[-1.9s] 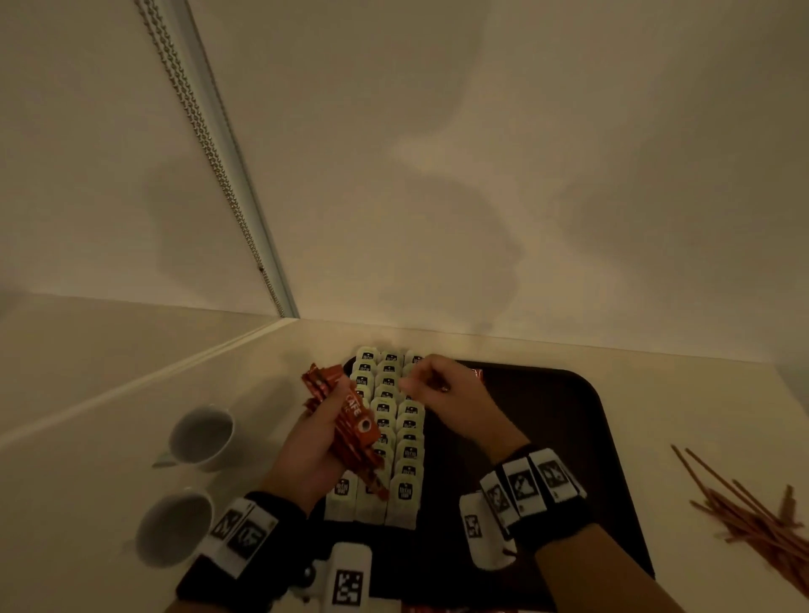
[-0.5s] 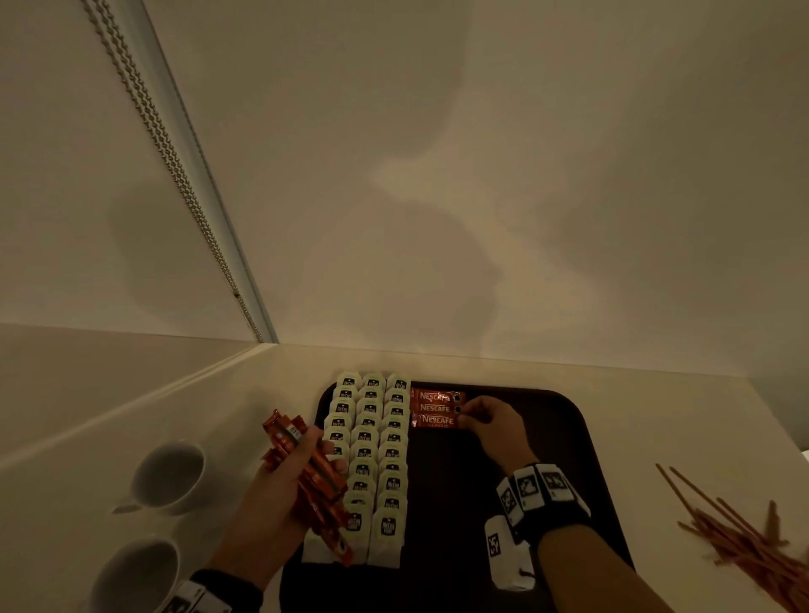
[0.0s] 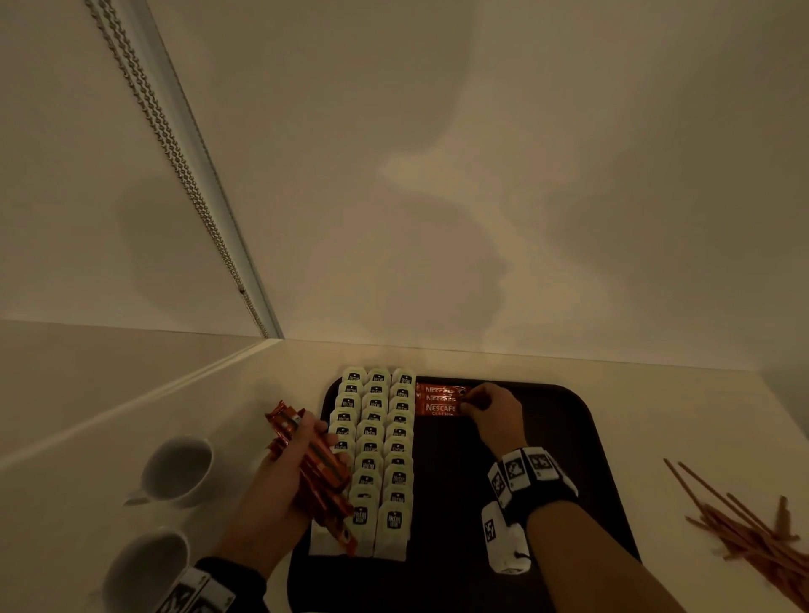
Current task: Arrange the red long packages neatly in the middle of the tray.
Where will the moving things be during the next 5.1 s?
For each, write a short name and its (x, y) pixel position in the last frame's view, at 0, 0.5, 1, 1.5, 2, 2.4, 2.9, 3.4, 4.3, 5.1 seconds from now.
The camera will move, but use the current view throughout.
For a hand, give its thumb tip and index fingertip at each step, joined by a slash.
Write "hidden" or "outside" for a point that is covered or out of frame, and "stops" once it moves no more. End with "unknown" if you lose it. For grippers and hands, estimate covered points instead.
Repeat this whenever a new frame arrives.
bunch of red Nescafe sachets: (312, 470) (344, 445) (333, 452) (334, 445) (314, 457) (313, 460) (322, 457) (345, 448) (318, 466) (330, 463)
red Nescafe sachet: hidden hidden (382, 415) (387, 416) (457, 422) (443, 418) (440, 413) (440, 414) (440, 417) hidden
red Nescafe sachet: hidden hidden hidden hidden hidden hidden hidden (353, 404) (448, 400) (439, 421)
left hand: (313, 416)/(332, 427) (339, 400)/(365, 402) (336, 399)/(351, 410) (362, 424)/(352, 406) (323, 412)/(332, 411) (321, 414)/(328, 416) (325, 410)/(335, 411) (349, 400)/(360, 391) (327, 410)/(335, 421) (328, 405)/(350, 405)
right hand: (463, 405)/(467, 397) (357, 448)/(367, 431) (406, 408)/(403, 401) (412, 409)/(407, 399) (482, 427)/(484, 419) (464, 419)/(465, 410) (462, 412)/(471, 401) (378, 420)/(377, 411) (475, 404)/(475, 398) (454, 408)/(464, 397)

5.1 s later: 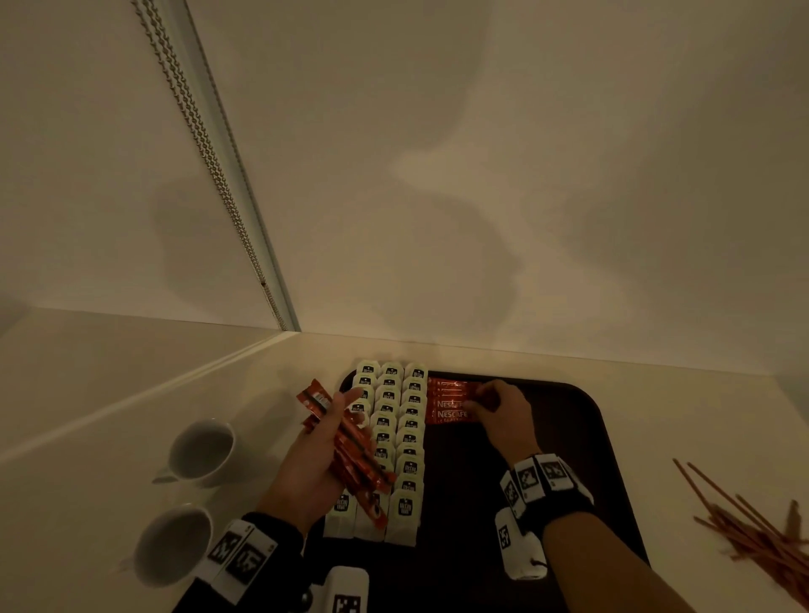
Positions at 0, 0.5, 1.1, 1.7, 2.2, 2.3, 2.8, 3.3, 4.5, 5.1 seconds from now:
bunch of red Nescafe sachets: (346, 449) (364, 453) (358, 443) (360, 450) (345, 453) (336, 451) (334, 454) (357, 434) (354, 436) (339, 451)
red Nescafe sachet: hidden hidden (402, 385) (379, 402) (444, 398) (459, 412) (451, 421) stops
red Nescafe sachet: hidden hidden hidden hidden hidden hidden hidden hidden (409, 411) (465, 435)
left hand: (345, 393)/(366, 394) (404, 420)/(398, 429) (396, 410)/(389, 405) (391, 402)/(391, 398) (359, 396)/(366, 400) (352, 397)/(361, 403) (342, 399)/(355, 404) (349, 384)/(371, 381) (396, 419)/(373, 407) (348, 389)/(354, 414)
right hand: (464, 402)/(475, 392) (377, 395)/(387, 387) (418, 373)/(417, 350) (400, 429)/(402, 405) (471, 402)/(471, 394) (485, 415)/(484, 407) (475, 420)/(476, 411) (454, 401)/(464, 395) (433, 408)/(426, 392) (486, 440)/(489, 432)

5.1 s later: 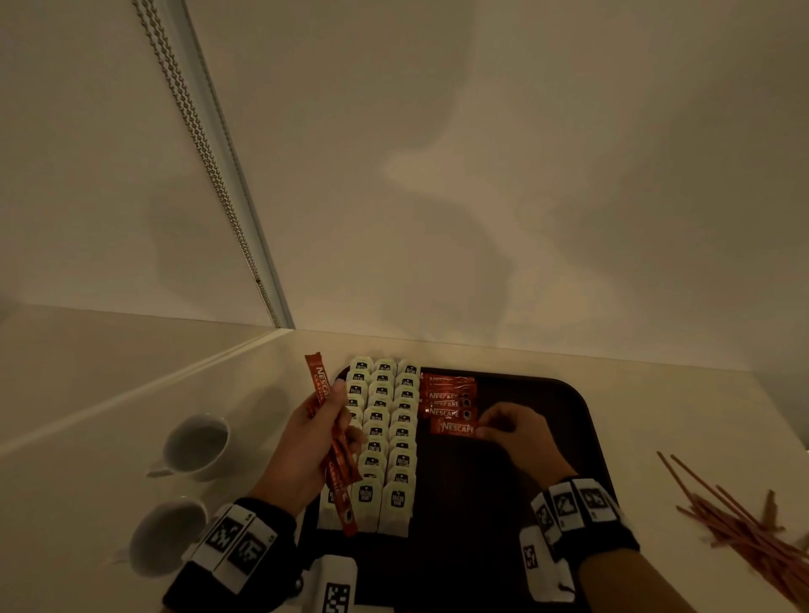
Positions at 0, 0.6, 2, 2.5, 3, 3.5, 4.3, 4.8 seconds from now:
bunch of red Nescafe sachets: (334, 442) (342, 445) (342, 461) (329, 466) (364, 436) (354, 470) (372, 459) (367, 471)
red Nescafe sachet: hidden hidden (457, 410) (445, 427) stops
red Nescafe sachet: hidden hidden hidden hidden hidden (391, 407) (404, 392) (414, 400)
left hand: (343, 382)/(348, 407) (354, 386)/(366, 398) (335, 382)/(348, 396) (317, 383)/(332, 396) (341, 378)/(357, 379) (377, 388)/(379, 389) (386, 383)/(390, 386) (371, 385)/(379, 386)
right hand: (477, 433)/(479, 425) (459, 419)/(471, 408) (482, 417)/(483, 410) (467, 431)/(468, 422) (438, 408)/(447, 402) (406, 420)/(405, 415) (433, 388)/(432, 391) (447, 399)/(443, 389)

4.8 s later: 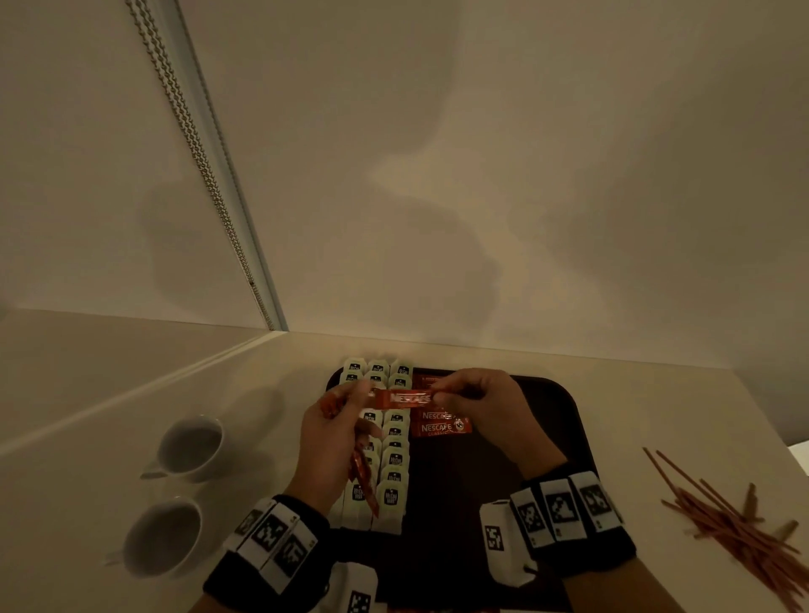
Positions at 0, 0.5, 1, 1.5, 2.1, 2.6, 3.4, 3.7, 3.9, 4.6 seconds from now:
bunch of red Nescafe sachets: (360, 468) (321, 465) (345, 432) (326, 425) (346, 452) (325, 446) (352, 462) (358, 463) (359, 460) (327, 442)
red Nescafe sachet: (406, 398) (439, 435) (435, 437) (436, 436) (438, 435) (438, 435) hidden hidden hidden hidden
red Nescafe sachet: hidden hidden hidden (403, 410) (409, 406) (436, 447) stops
red Nescafe sachet: hidden hidden hidden hidden hidden hidden (392, 415) (404, 390) (409, 395) (444, 459)
left hand: (363, 383)/(371, 385) (311, 382)/(330, 391) (301, 376)/(338, 369) (296, 362)/(320, 375) (380, 393)/(380, 394) (327, 409)/(330, 414) (375, 394)/(377, 387) (374, 382)/(383, 380) (386, 388)/(387, 386) (310, 369)/(350, 390)
right hand: (438, 397)/(434, 387) (461, 442)/(464, 435) (446, 419)/(459, 410) (412, 415)/(408, 404) (437, 407)/(432, 397) (455, 450)/(457, 443) (415, 407)/(396, 417) (428, 403)/(429, 382) (431, 404)/(432, 386) (469, 463)/(469, 456)

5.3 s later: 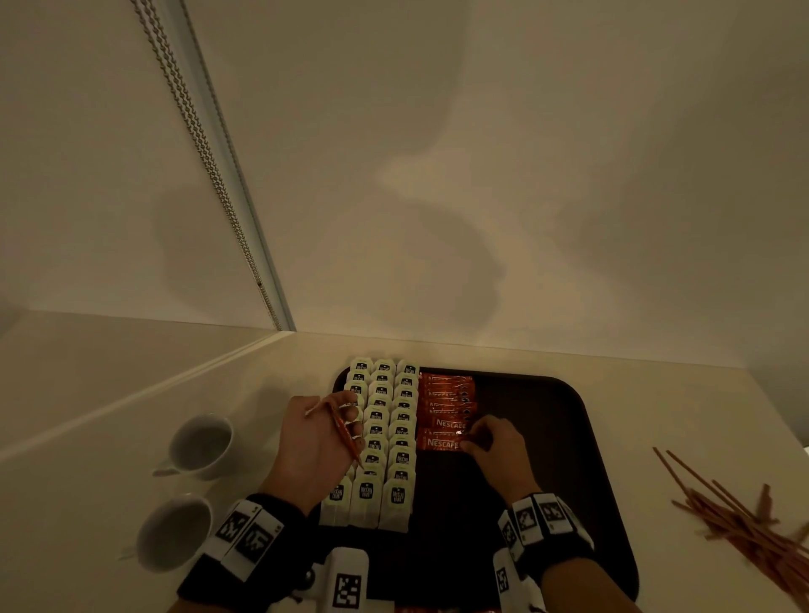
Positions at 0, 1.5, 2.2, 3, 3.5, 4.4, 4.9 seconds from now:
red Nescafe sachet: (344, 430) (419, 409) (444, 449) (450, 451) stops
left hand: (328, 401)/(356, 400) (416, 414)/(414, 391) (212, 575)/(225, 565) outside outside outside outside
right hand: (462, 442)/(470, 431) (443, 404)/(446, 398) (461, 450)/(465, 440) outside outside/(437, 611) outside outside

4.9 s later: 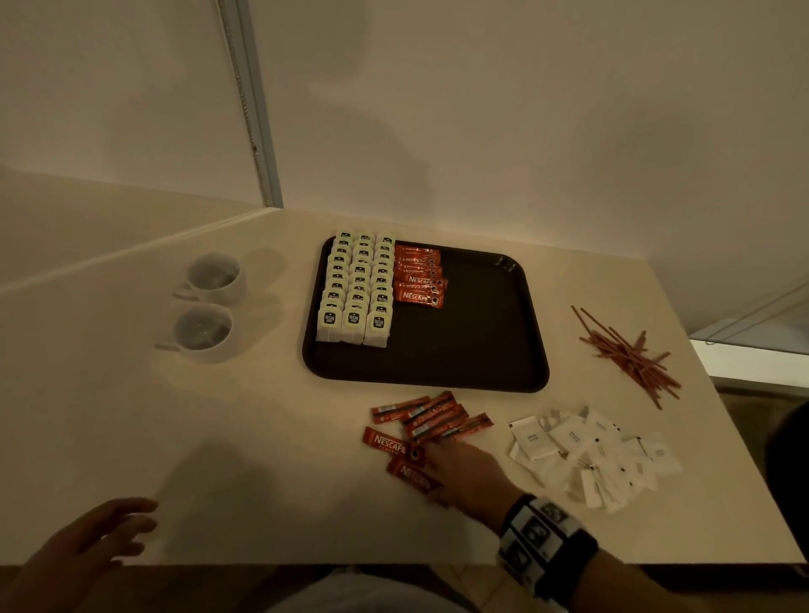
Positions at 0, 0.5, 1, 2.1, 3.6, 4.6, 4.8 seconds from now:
pile of red Nescafe sachets: (434, 418) (408, 418) (416, 415) (414, 263) (372, 235) (337, 231) (342, 234)
red Nescafe sachet: (392, 445) (390, 443) (375, 416) hidden hidden hidden hidden
red Nescafe sachet: hidden hidden hidden hidden (418, 244) (415, 301) (414, 303)
left hand: (130, 520)/(151, 514) (115, 526)/(136, 517) (117, 512)/(137, 504) (417, 286)/(430, 277) (388, 237)/(390, 253) (346, 233)/(358, 242) (352, 237)/(363, 248)
right hand: (423, 492)/(421, 447) (402, 480)/(397, 391) (381, 429)/(382, 400) (409, 254)/(411, 219) (445, 245)/(437, 239) (434, 301)/(433, 294) (433, 302)/(438, 296)

